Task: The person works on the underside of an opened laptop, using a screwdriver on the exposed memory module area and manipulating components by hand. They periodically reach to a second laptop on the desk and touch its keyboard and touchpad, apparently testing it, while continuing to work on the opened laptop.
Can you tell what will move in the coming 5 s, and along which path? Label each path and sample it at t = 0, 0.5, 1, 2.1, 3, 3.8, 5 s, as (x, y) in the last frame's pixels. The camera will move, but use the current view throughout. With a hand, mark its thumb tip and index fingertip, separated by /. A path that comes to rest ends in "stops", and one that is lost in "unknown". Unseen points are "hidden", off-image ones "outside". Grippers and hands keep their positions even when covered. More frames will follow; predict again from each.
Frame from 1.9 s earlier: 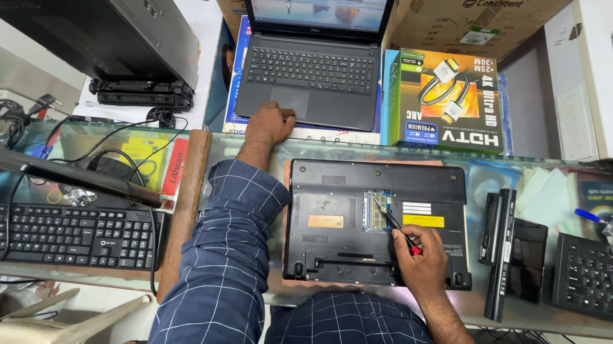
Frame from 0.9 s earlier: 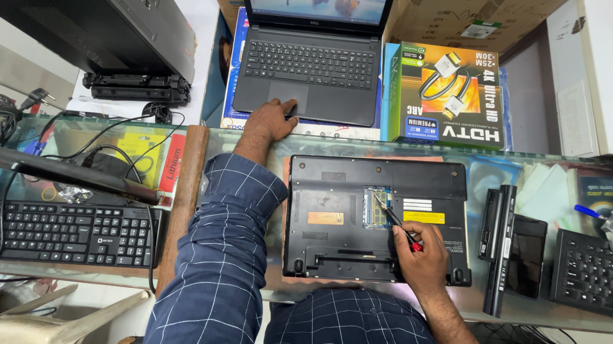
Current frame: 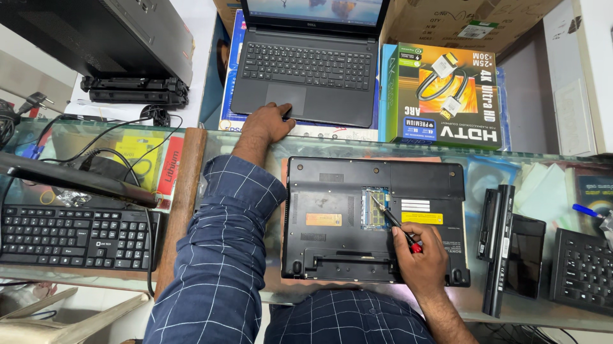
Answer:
black screwdriver with red cap: (397, 226) (402, 227) (423, 207) (429, 203) (416, 189) (418, 184) (406, 190)
right hand: (396, 232)/(404, 227) (403, 232)/(411, 230) (424, 225)/(417, 216) (434, 200)/(443, 186) (408, 182)/(423, 164) (403, 179)/(426, 168) (406, 183)/(421, 177)

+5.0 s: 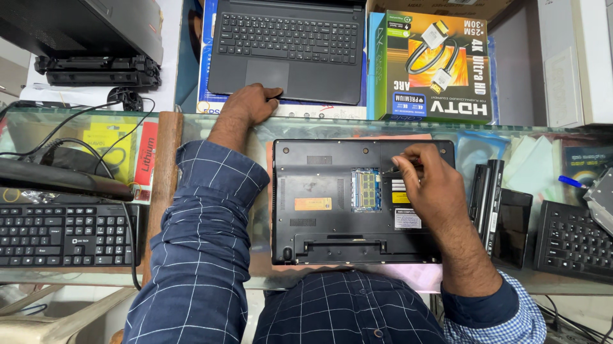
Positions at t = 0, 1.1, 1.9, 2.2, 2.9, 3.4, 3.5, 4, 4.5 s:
left hand: (275, 102)/(280, 90) (272, 101)/(273, 87) (273, 99)/(273, 83) (273, 98)/(272, 83) (274, 98)/(274, 85) (281, 102)/(275, 83) (282, 101)/(276, 82) (278, 98)/(270, 78) (279, 99)/(277, 88)
right hand: (396, 162)/(411, 155) (390, 171)/(396, 164) (397, 166)/(401, 152) (397, 164)/(397, 151) (402, 168)/(399, 154) (404, 168)/(405, 154) stops

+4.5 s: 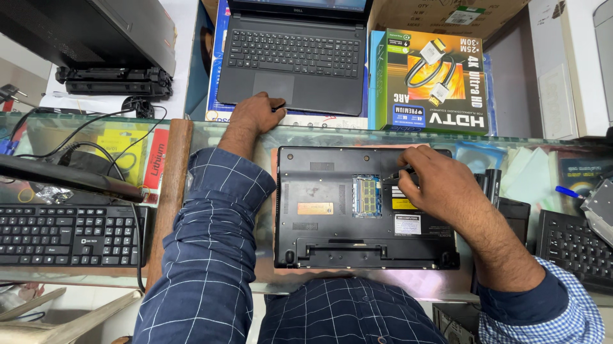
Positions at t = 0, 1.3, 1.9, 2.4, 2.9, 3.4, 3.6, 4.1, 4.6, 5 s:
black screwdriver with red cap: (402, 172) (398, 174) (400, 174) (398, 170) (396, 166) (394, 164) (402, 165) (430, 168) (466, 162) (468, 156)
left hand: (284, 111)/(282, 100) (286, 113)/(276, 91) (282, 109)/(271, 84) (279, 100)/(272, 80) (366, 180)/(375, 153) (369, 174)/(376, 169) (371, 175)/(376, 168) (326, 171)/(322, 165) (234, 218)/(234, 211) (220, 213)/(222, 200)
right hand: (404, 176)/(406, 163) (401, 171)/(408, 164) (403, 171)/(409, 166) (393, 171)/(395, 154) (394, 169)/(397, 152) (400, 168)/(402, 157) (408, 169)/(410, 156) (446, 174)/(448, 161) (465, 165)/(471, 156) (471, 150)/(482, 130)

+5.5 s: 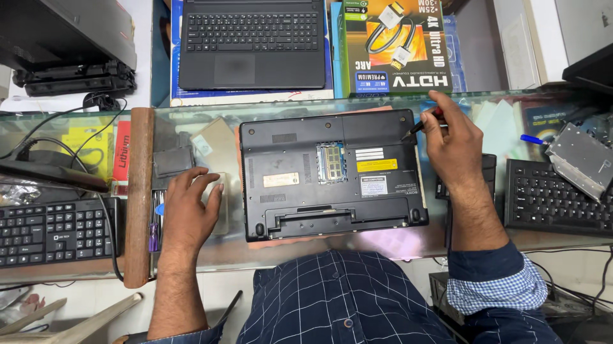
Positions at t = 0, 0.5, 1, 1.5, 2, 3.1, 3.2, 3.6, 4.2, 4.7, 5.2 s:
black screwdriver with red cap: (421, 123) (417, 126) (415, 132) (421, 123) (419, 127) (424, 129) (421, 131) (427, 129) (425, 128) (377, 138) (441, 107)
left hand: (219, 190)/(215, 178) (230, 183)/(227, 173) (238, 179)/(235, 168) (247, 170)/(244, 158) (264, 173)/(249, 144) (293, 186)/(271, 152) (293, 186)/(272, 153) (295, 186)/(274, 153) (296, 183)/(275, 150) (316, 175)/(308, 153) (228, 196)/(226, 190)
right hand: (423, 115)/(432, 93) (411, 121)/(420, 103) (414, 134)/(418, 124) (414, 132)/(418, 115) (420, 130)/(412, 115) (426, 130)/(426, 119) (428, 134)/(421, 122) (426, 135)/(427, 120) (434, 131)/(428, 122) (382, 148)/(382, 132) (443, 98)/(444, 89)

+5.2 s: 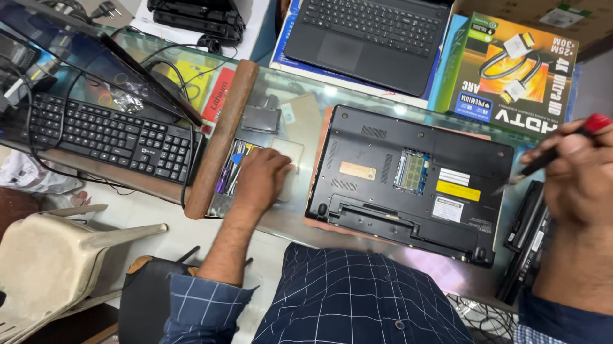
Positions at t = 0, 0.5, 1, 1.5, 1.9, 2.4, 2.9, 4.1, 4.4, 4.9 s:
black screwdriver with red cap: (551, 155) (493, 165) (439, 151) (434, 144) (431, 147) (441, 146) (600, 99) (436, 317) (459, 340) (472, 322)
black plastic drive bay cover: (470, 151) (470, 151) (468, 157) (464, 155) (464, 155) (466, 155) (554, 103) (226, 164) (234, 136) (251, 119)
left hand: (289, 169)/(290, 162) (302, 167)/(301, 151) (341, 167)/(342, 153) (346, 166)/(347, 153) (370, 169)/(374, 155) (364, 167)/(366, 154) (355, 166)/(356, 152) (227, 168)/(217, 148) (218, 139)/(217, 119) (230, 107)/(247, 100)
right hand: (558, 146)/(562, 137) (482, 169)/(488, 157) (429, 172)/(434, 133) (426, 171)/(435, 134) (426, 172)/(438, 136) (438, 168)/(441, 130) (559, 121)/(567, 104) outside outside outside

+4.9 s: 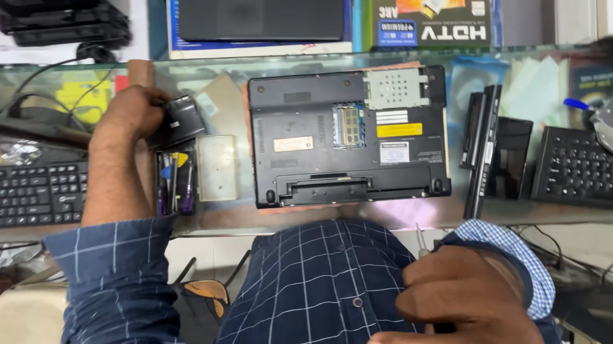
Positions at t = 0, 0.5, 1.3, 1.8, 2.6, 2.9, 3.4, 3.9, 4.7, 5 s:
black screwdriver with red cap: (427, 268) (411, 238) (499, 169) (470, 77) (463, 75) (462, 76) (461, 77) (465, 73) (447, 83) (451, 73)
left hand: (151, 115)/(168, 101) (206, 114)/(205, 94) (241, 64)/(236, 51) (239, 66)/(237, 62) stops
right hand: (414, 319)/(385, 332) (399, 300)/(383, 294) (503, 179)/(503, 157) (462, 74)/(489, 53) (454, 69)/(475, 52) (454, 70)/(475, 53) (454, 69)/(475, 53) (451, 67)/(479, 48) (447, 77)/(468, 76) (448, 77)/(457, 62)

